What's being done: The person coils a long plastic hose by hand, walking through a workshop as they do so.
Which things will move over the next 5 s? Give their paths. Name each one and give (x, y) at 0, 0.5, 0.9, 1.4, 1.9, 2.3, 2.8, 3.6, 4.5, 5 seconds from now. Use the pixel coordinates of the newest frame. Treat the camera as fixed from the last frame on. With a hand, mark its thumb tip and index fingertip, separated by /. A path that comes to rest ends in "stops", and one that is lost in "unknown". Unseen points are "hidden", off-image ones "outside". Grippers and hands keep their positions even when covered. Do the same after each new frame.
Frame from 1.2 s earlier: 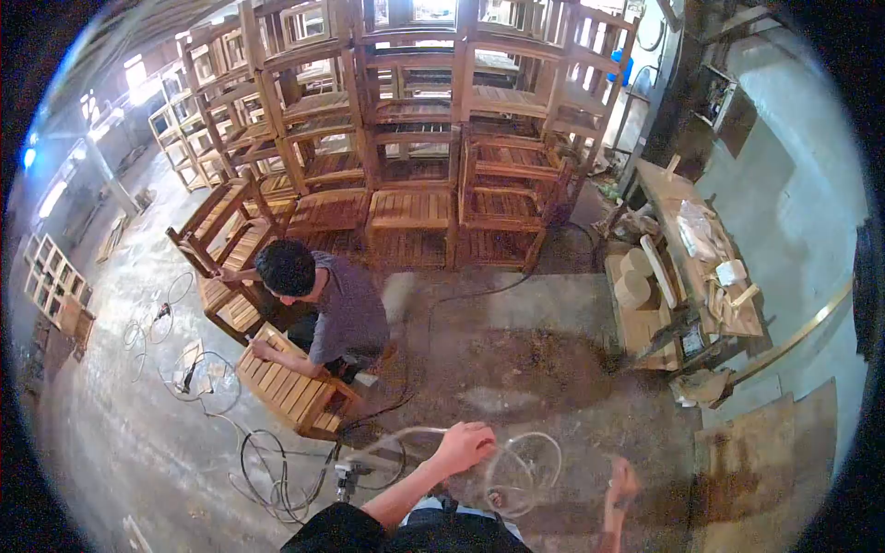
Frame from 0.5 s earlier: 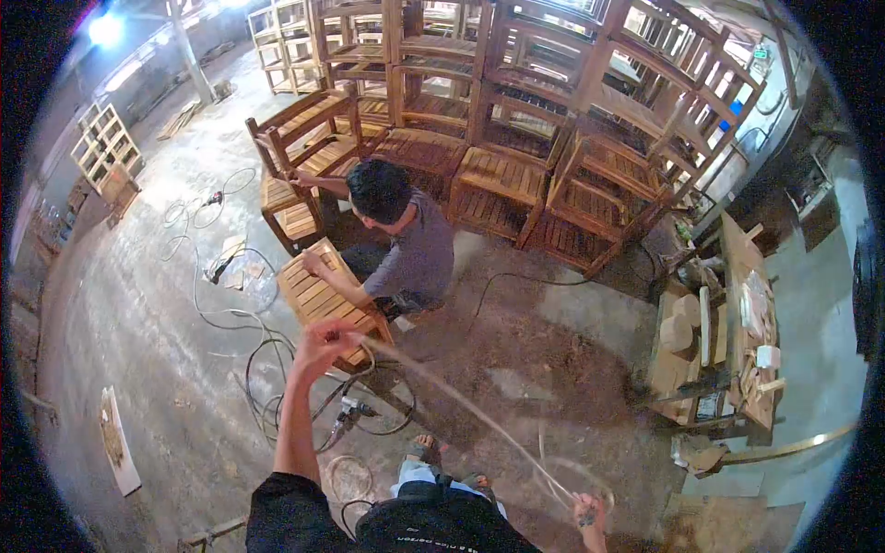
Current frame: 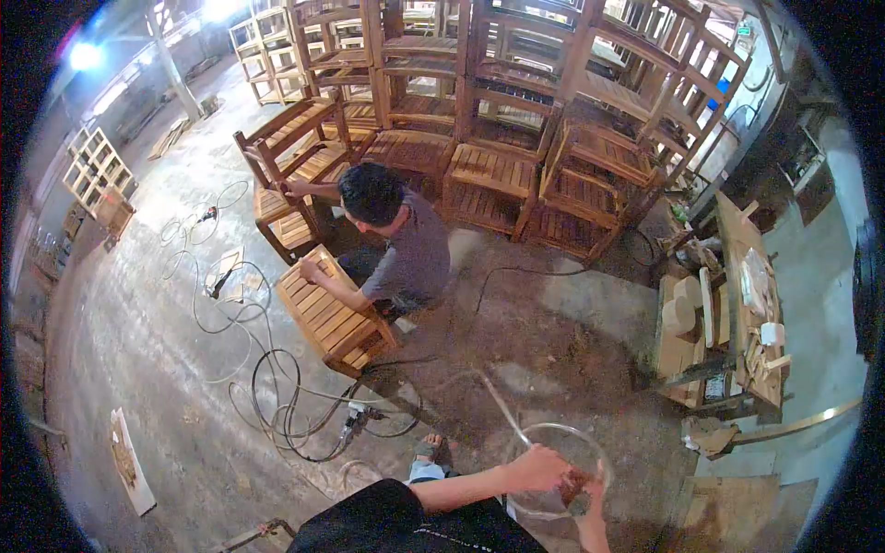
long clear plastic hose: (553, 427) (563, 445) (519, 411) (550, 378) (537, 360) (589, 386) (606, 461) (588, 456) outside outside
left hand: (554, 477)/(552, 472) (527, 421)/(521, 411) (561, 455)/(558, 447) (452, 330)/(443, 316) (344, 332)/(341, 332) (537, 397)/(540, 350) (574, 502)/(575, 496) (521, 313)/(519, 310) outside outside
right hand: (581, 476)/(580, 462) (617, 533)/(608, 530) (572, 465)/(574, 452) (598, 484)/(600, 491) (623, 508)/(617, 509) (601, 497)/(598, 500) (579, 519)/(586, 512) outside outside outside

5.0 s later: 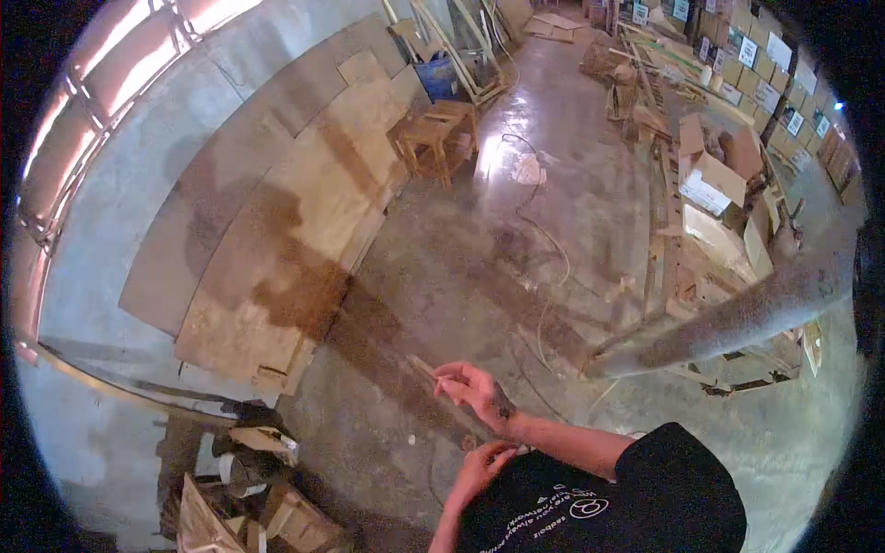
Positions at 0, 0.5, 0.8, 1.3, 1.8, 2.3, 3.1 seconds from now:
long clear plastic hose: (449, 408) (390, 268) (474, 146) (411, 131) (455, 52) (475, 33) (508, 13)
left hand: (516, 455)/(512, 446) (498, 293)/(498, 291) (457, 200)/(455, 203) (415, 108)/(415, 111) (448, 54)/(448, 56) (473, 33)/(474, 35) (501, 5)/(502, 7)
right hand: (446, 388)/(436, 377) (405, 264)/(401, 264) (447, 89)/(430, 97) outside outside outside (557, 5)/(556, 9)

